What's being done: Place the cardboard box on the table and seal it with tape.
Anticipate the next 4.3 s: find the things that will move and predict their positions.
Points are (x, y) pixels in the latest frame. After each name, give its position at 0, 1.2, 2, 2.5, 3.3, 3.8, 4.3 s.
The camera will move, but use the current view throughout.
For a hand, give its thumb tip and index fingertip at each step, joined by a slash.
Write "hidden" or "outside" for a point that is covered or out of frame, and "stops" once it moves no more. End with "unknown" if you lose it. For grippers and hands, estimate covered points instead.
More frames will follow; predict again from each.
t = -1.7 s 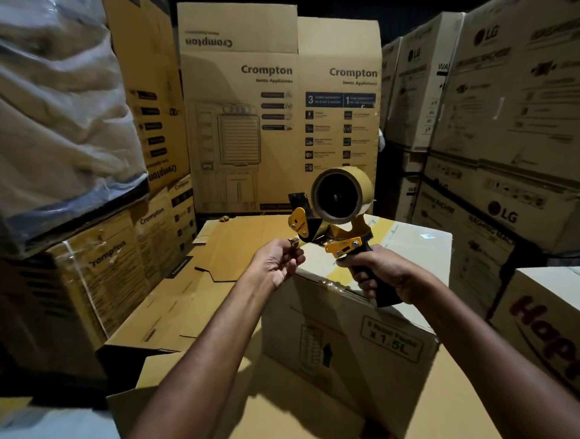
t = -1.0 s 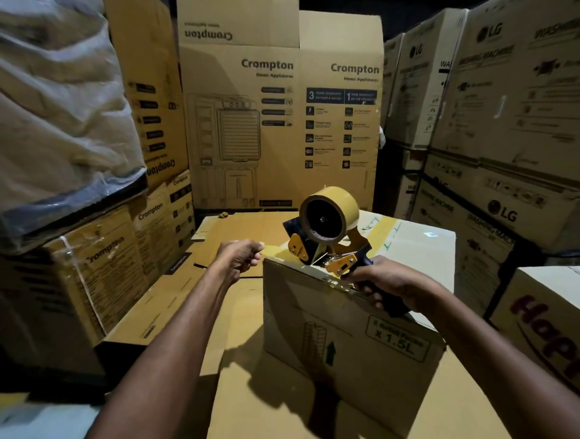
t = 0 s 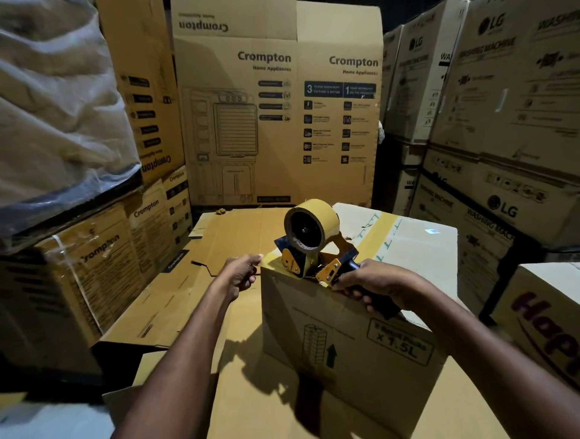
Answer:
Exo cardboard box: (361, 303) (360, 305) (368, 306) (377, 308) (401, 314) (425, 316) (442, 323)
orange and black tape dispenser with tape roll: (322, 253) (318, 254) (359, 268) (362, 268) (415, 288) (431, 295) (487, 318)
left hand: (261, 257)/(261, 263) (269, 254)/(250, 266) (274, 254)/(253, 271) (307, 271)/(260, 287) (344, 282)/(297, 293) (355, 283)/(305, 303) (384, 290)/(327, 307)
right hand: (335, 287)/(346, 293) (334, 288)/(344, 292) (384, 307)/(396, 315) (385, 306)/(397, 315) (450, 339)/(461, 349) (472, 347)/(485, 353) (540, 381)/(551, 384)

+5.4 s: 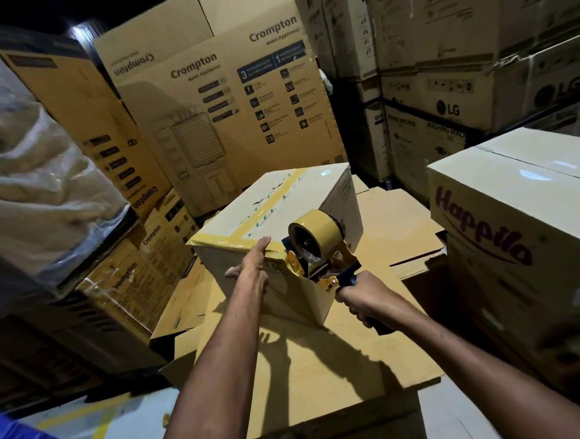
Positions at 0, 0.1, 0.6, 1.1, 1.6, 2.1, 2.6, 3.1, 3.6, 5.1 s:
Exo cardboard box: (282, 240) (283, 240) (282, 238) (282, 238) (280, 238) (274, 241) (266, 243) (266, 242) (263, 243) (259, 253)
orange and black tape dispenser with tape roll: (324, 260) (321, 264) (322, 275) (374, 294) (368, 313) (364, 315) stops
left hand: (269, 234)/(230, 269) (276, 234)/(259, 260) (272, 233)/(264, 254) (274, 236)/(271, 253) (272, 237)/(271, 254) (265, 232)/(266, 262) (266, 249)/(272, 242) (262, 244)/(272, 241) (265, 245)/(270, 241) (274, 275)/(251, 256)
right hand: (339, 297)/(342, 299) (330, 302)/(334, 303) (307, 314)/(318, 315) (348, 310)/(357, 311) (335, 317)/(339, 344) (301, 270)/(311, 279) (290, 239)/(283, 235) (291, 253)/(283, 236) (286, 254)/(284, 236) (283, 252)/(280, 240)

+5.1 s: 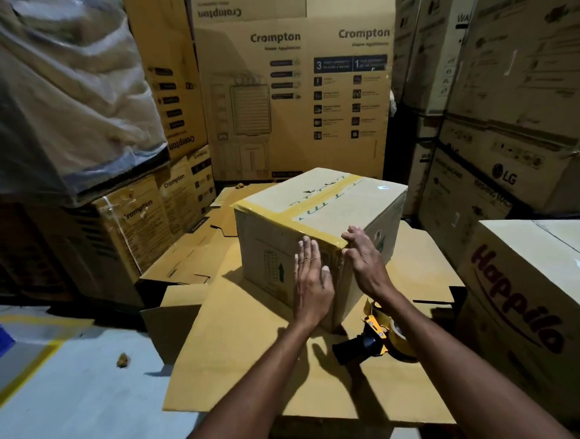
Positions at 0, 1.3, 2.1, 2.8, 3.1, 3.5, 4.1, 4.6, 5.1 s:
Exo cardboard box: (318, 240) (307, 240) (302, 238) stops
left hand: (324, 266)/(309, 239) (292, 269)/(298, 240) (276, 263)/(280, 232) (268, 248)/(268, 216) (256, 219)/(254, 212) (264, 214)/(226, 203) (254, 209)/(236, 190) (234, 206)/(234, 201) (247, 216)/(247, 208)
right hand: (347, 248)/(341, 235) (302, 231)/(318, 225) (290, 229)/(312, 233) (290, 231)/(297, 216) (277, 240)/(269, 216) (283, 248)/(275, 222) (281, 242)/(274, 221) (278, 244)/(274, 223) (280, 251)/(277, 227)

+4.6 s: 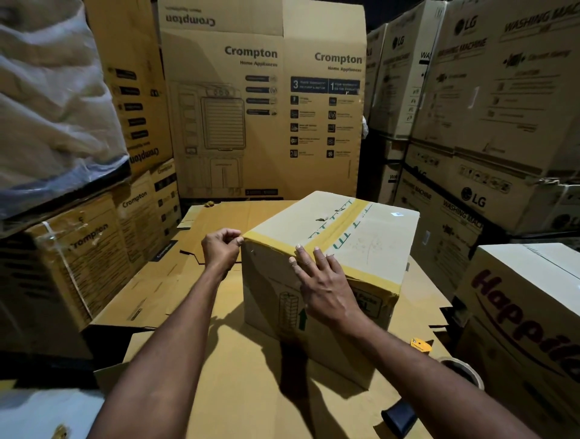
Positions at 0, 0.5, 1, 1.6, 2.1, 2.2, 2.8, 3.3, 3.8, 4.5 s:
Exo cardboard box: (329, 276) (331, 277) (333, 278) (335, 277) (343, 279) (347, 279) (361, 283) (363, 284) (347, 280) (324, 275)
left hand: (241, 240)/(241, 234) (261, 254)/(261, 243) (264, 239)/(247, 233) (285, 246)/(262, 241) (286, 248)/(276, 245) (289, 250)/(285, 250) (369, 291)/(347, 272) (407, 306)/(395, 292) (307, 301)/(308, 293) (233, 284)/(230, 266)
right hand: (306, 289)/(298, 261) (309, 297)/(301, 266) (307, 291)/(294, 255) (311, 283)/(301, 255) (390, 307)/(375, 286) (395, 307)/(384, 282) (405, 311)/(401, 277) (407, 308)/(400, 278) (368, 301)/(368, 261) (401, 247)/(409, 240)

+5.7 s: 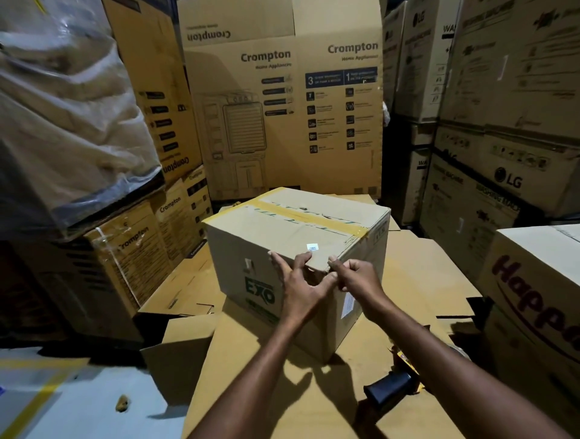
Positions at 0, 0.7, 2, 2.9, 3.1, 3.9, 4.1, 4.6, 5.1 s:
Exo cardboard box: (299, 262) (298, 265) (314, 265) stops
orange and black tape dispenser with tape roll: (408, 373) (408, 373) (408, 373) (439, 372) (445, 371) (469, 260) (411, 230) (307, 209) (275, 214)
left hand: (335, 274)/(312, 252) (309, 282)/(281, 270) (287, 278)/(274, 242) (401, 375)/(390, 397) (422, 393)/(418, 414) (385, 290)/(389, 280) (348, 255)/(354, 257) (274, 230)/(288, 244) (248, 233)/(255, 246)
right hand: (331, 256)/(335, 277) (351, 231)/(359, 222) (385, 266)/(390, 273) (404, 372)/(396, 394) (405, 364)/(395, 373) (430, 285)/(441, 298) (391, 262)/(409, 269) (309, 242)/(321, 248) (282, 244)/(293, 248)

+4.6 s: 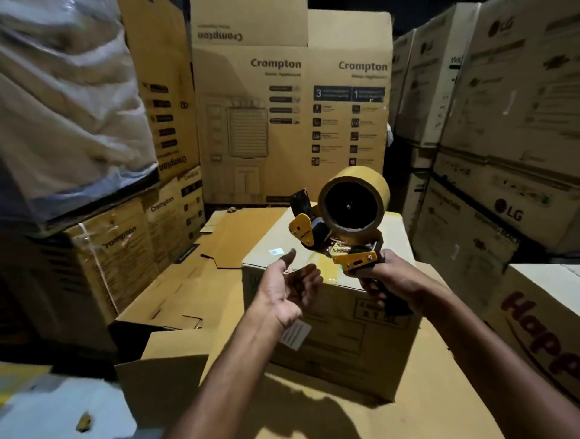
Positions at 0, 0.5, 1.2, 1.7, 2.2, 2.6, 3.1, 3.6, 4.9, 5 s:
orange and black tape dispenser with tape roll: (349, 234) (309, 235) (291, 237) (298, 244) (286, 239) (282, 242) (283, 243) (283, 244) (365, 260) (363, 261)
left hand: (301, 252)/(319, 270) (272, 253)/(281, 269) (247, 249)/(245, 249) (239, 256)/(234, 260) (242, 255)/(239, 260) (243, 258)/(236, 262) (240, 264)/(241, 270) (256, 286)/(243, 250) (279, 296)/(277, 266) (303, 303)/(301, 272)
right hand: (345, 271)/(361, 280) (313, 270)/(328, 277) (302, 269)/(318, 276) (319, 271)/(332, 276) (316, 260)/(332, 261) (317, 261)/(327, 260) (319, 262)/(328, 262) (318, 265)/(327, 264) (391, 292)/(406, 293) (390, 293)/(404, 295)

